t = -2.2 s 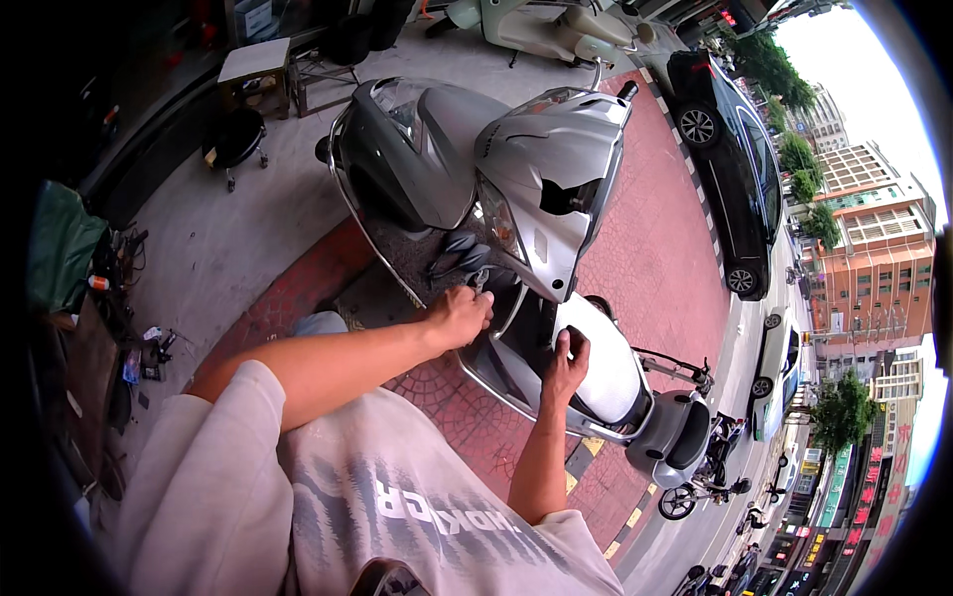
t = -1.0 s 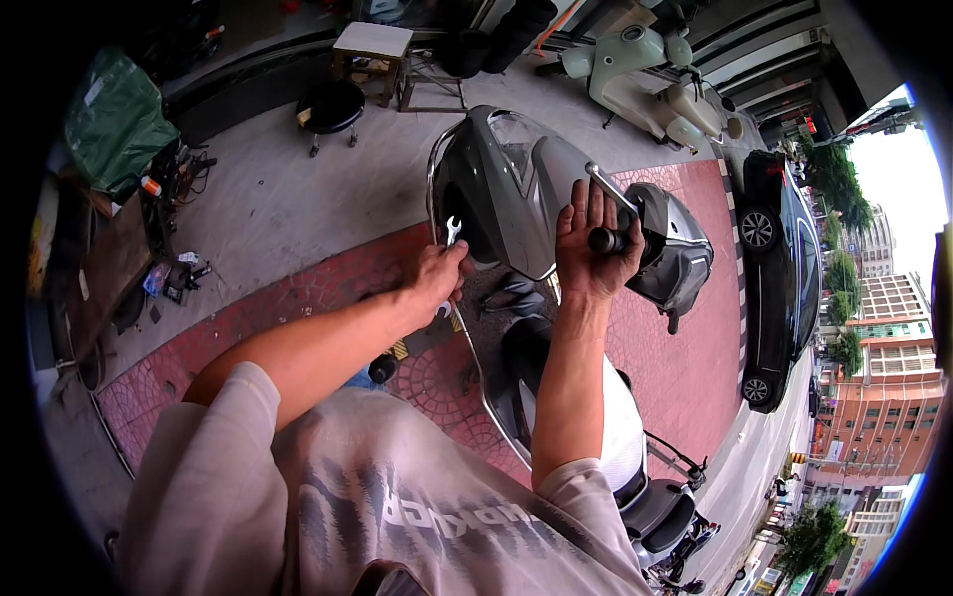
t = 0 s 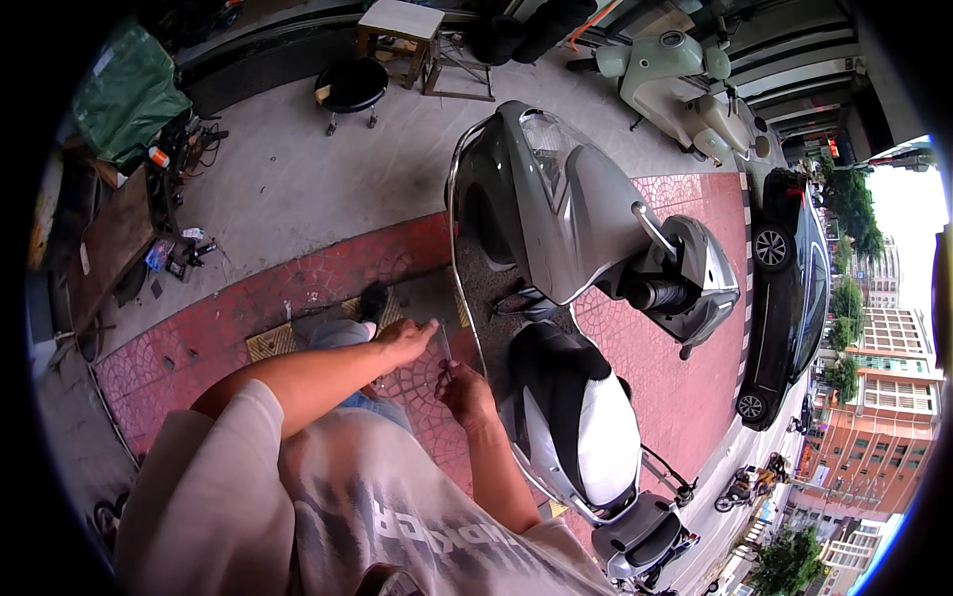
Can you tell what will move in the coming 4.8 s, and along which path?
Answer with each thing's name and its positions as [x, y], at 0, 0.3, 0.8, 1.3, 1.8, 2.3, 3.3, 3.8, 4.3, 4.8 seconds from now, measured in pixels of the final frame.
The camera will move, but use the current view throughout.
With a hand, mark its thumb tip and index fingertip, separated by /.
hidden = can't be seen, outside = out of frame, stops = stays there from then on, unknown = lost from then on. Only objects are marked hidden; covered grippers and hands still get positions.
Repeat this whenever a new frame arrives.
silver open-ended wrench: [444, 346] [453, 362] [440, 354] [470, 313] [495, 279] [495, 279] hidden hidden hidden hidden
left hand: [434, 324]/[420, 342] [397, 308]/[385, 338] [433, 339]/[420, 339] [410, 341]/[400, 341] [394, 318]/[384, 319] [374, 289]/[369, 296] [244, 74]/[246, 77] [213, 18]/[218, 25] [172, 16]/[176, 23] [152, 62]/[157, 69]
right hand: [454, 361]/[446, 363] [450, 367]/[447, 373] [444, 377]/[436, 381] [447, 371]/[440, 374] [446, 343]/[441, 344] [447, 432]/[444, 438] [377, 93]/[383, 110] unknown

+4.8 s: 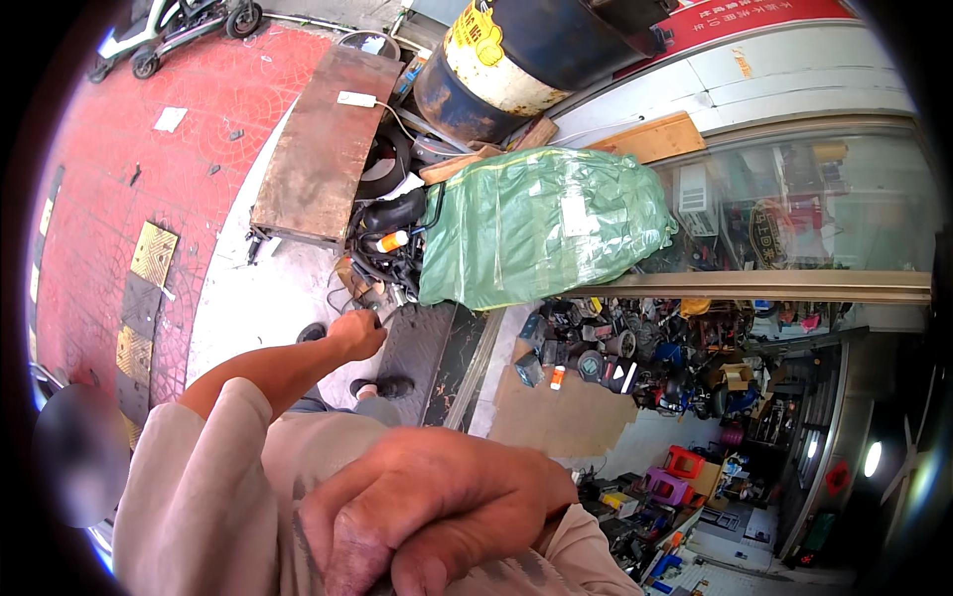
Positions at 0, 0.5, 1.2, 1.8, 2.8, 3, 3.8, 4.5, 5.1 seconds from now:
left hand: [380, 333]/[372, 332] [355, 297]/[349, 298] [306, 63]/[405, 95] [257, 118]/[349, 39] [106, 155]/[137, 76] [91, 123]/[124, 77] unknown
right hand: outside outside [338, 184]/[348, 119] [177, 244]/[252, 95] unknown

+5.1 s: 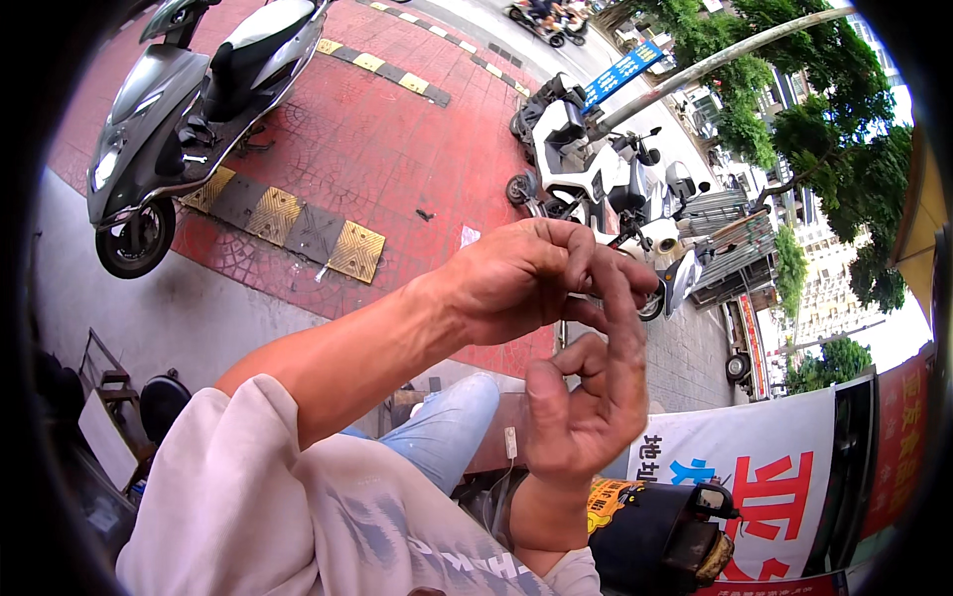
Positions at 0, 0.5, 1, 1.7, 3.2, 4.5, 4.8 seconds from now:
left hand: [588, 263]/[577, 282] [568, 253]/[557, 274] [570, 319]/[583, 320] [630, 342]/[647, 345] [577, 263]/[563, 270] [577, 251]/[562, 258] [580, 253]/[562, 258]
right hand: [546, 367]/[629, 283] [570, 348]/[611, 289] [544, 343]/[580, 299] [651, 400]/[708, 335] [569, 345]/[649, 287] [504, 362]/[553, 304] [469, 364]/[516, 315]

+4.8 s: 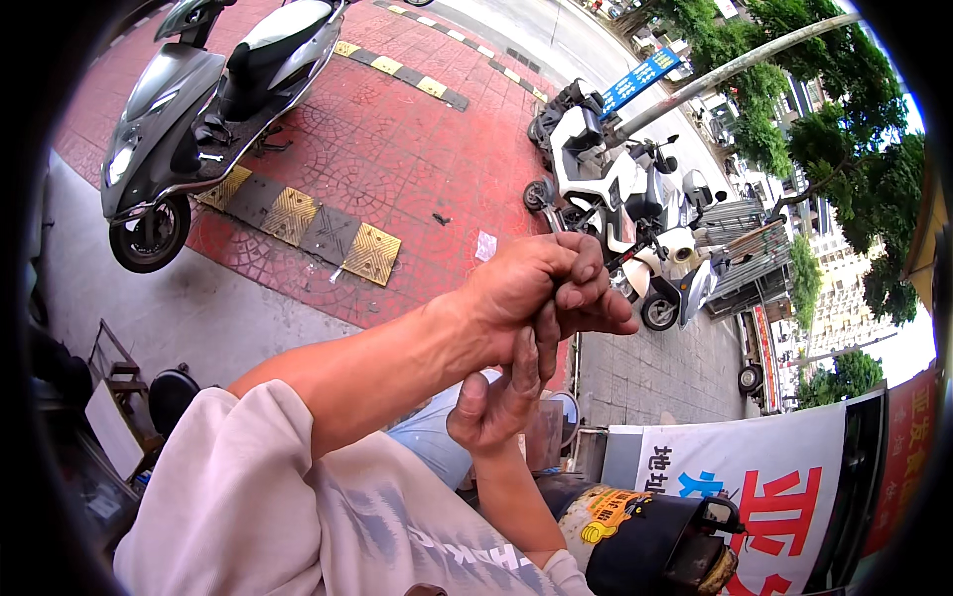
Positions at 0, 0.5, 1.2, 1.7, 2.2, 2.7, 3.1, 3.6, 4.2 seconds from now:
left hand: [591, 266]/[572, 271] [576, 251]/[566, 258] [558, 231]/[554, 226] [553, 229]/[550, 224] [552, 223]/[544, 222] [553, 206]/[537, 210] [569, 154]/[553, 156] [518, 132]/[504, 137] [529, 113]/[511, 120]
right hand: [476, 376]/[524, 328] [515, 398]/[557, 337] [560, 371]/[649, 311] [480, 343]/[543, 292] [564, 362]/[623, 315] [542, 379]/[621, 321] [755, 353]/[807, 274] [449, 306]/[515, 241] [439, 347]/[565, 267]

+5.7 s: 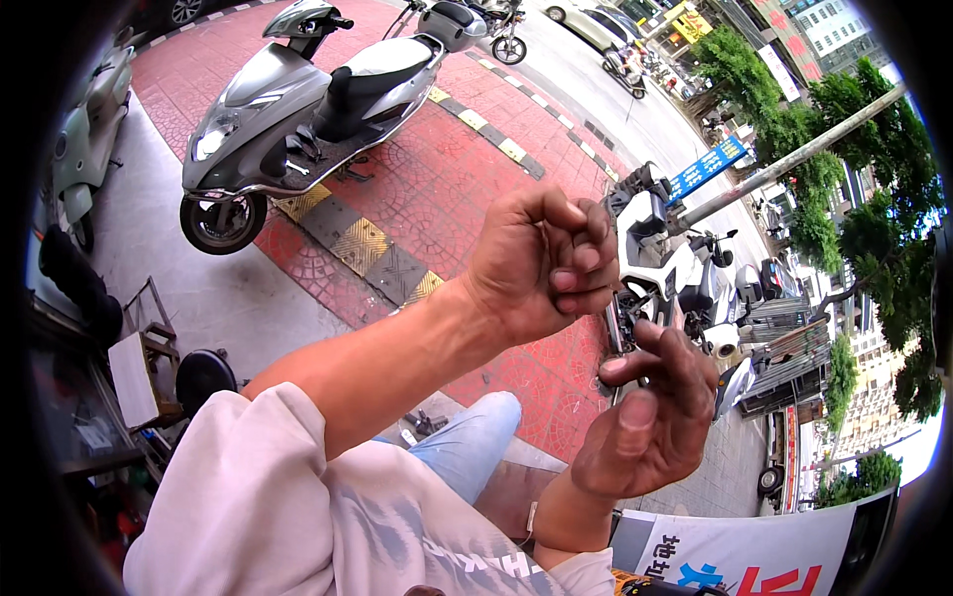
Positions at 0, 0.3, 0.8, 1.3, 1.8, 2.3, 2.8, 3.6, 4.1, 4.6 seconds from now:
left hand: [583, 204]/[577, 233] [594, 243]/[570, 290] [630, 303]/[600, 347] [622, 265]/[596, 315] [603, 268]/[578, 317] [651, 307]/[614, 357] [638, 292]/[595, 346] [602, 250]/[583, 309] [597, 236]/[572, 303] [603, 257]/[567, 325]
right hand: [629, 396]/[663, 338] [544, 396]/[572, 363] [549, 446]/[576, 412] [658, 494]/[711, 431] [635, 491]/[709, 416] [592, 515]/[609, 466] [642, 572]/[614, 521] [689, 446]/[633, 398] [675, 542]/[634, 480] [616, 507]/[587, 462]

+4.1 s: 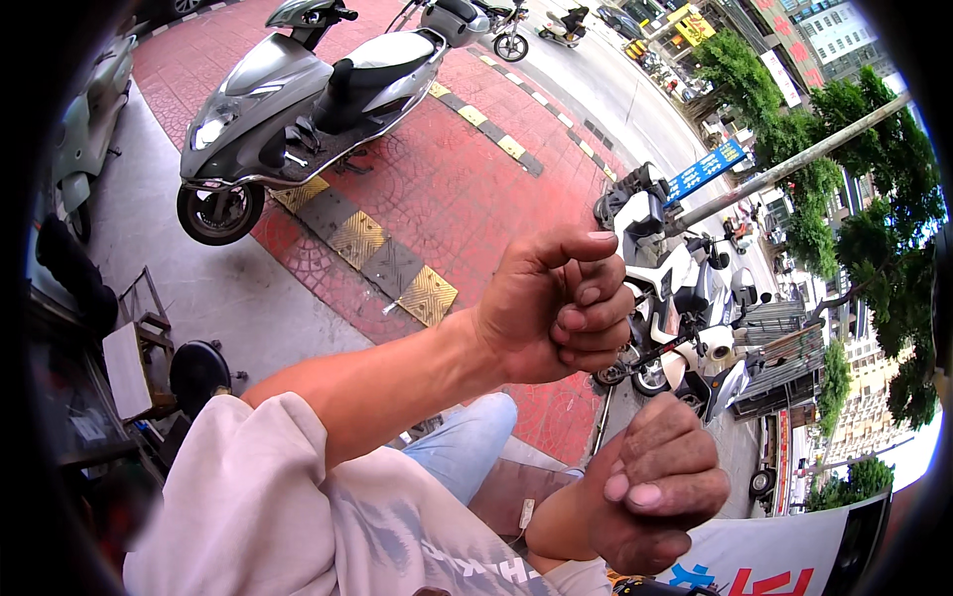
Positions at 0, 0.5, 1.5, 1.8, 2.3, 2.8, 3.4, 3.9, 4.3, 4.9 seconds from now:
left hand: [601, 229]/[575, 294] [606, 249]/[569, 316] [616, 237]/[620, 309] [600, 227]/[599, 289] [581, 246]/[568, 301] [589, 252]/[580, 304] [595, 249]/[581, 303] [597, 252]/[596, 310] [628, 273]/[603, 333] [602, 248]/[588, 312]
right hand: [679, 535]/[637, 473] [618, 501]/[587, 455] [711, 558]/[691, 479] [735, 493]/[676, 427] [642, 433]/[592, 393] [688, 424]/[635, 388] [743, 455]/[683, 423] [668, 450]/[619, 416] [548, 512]/[545, 464] [687, 535]/[650, 488]

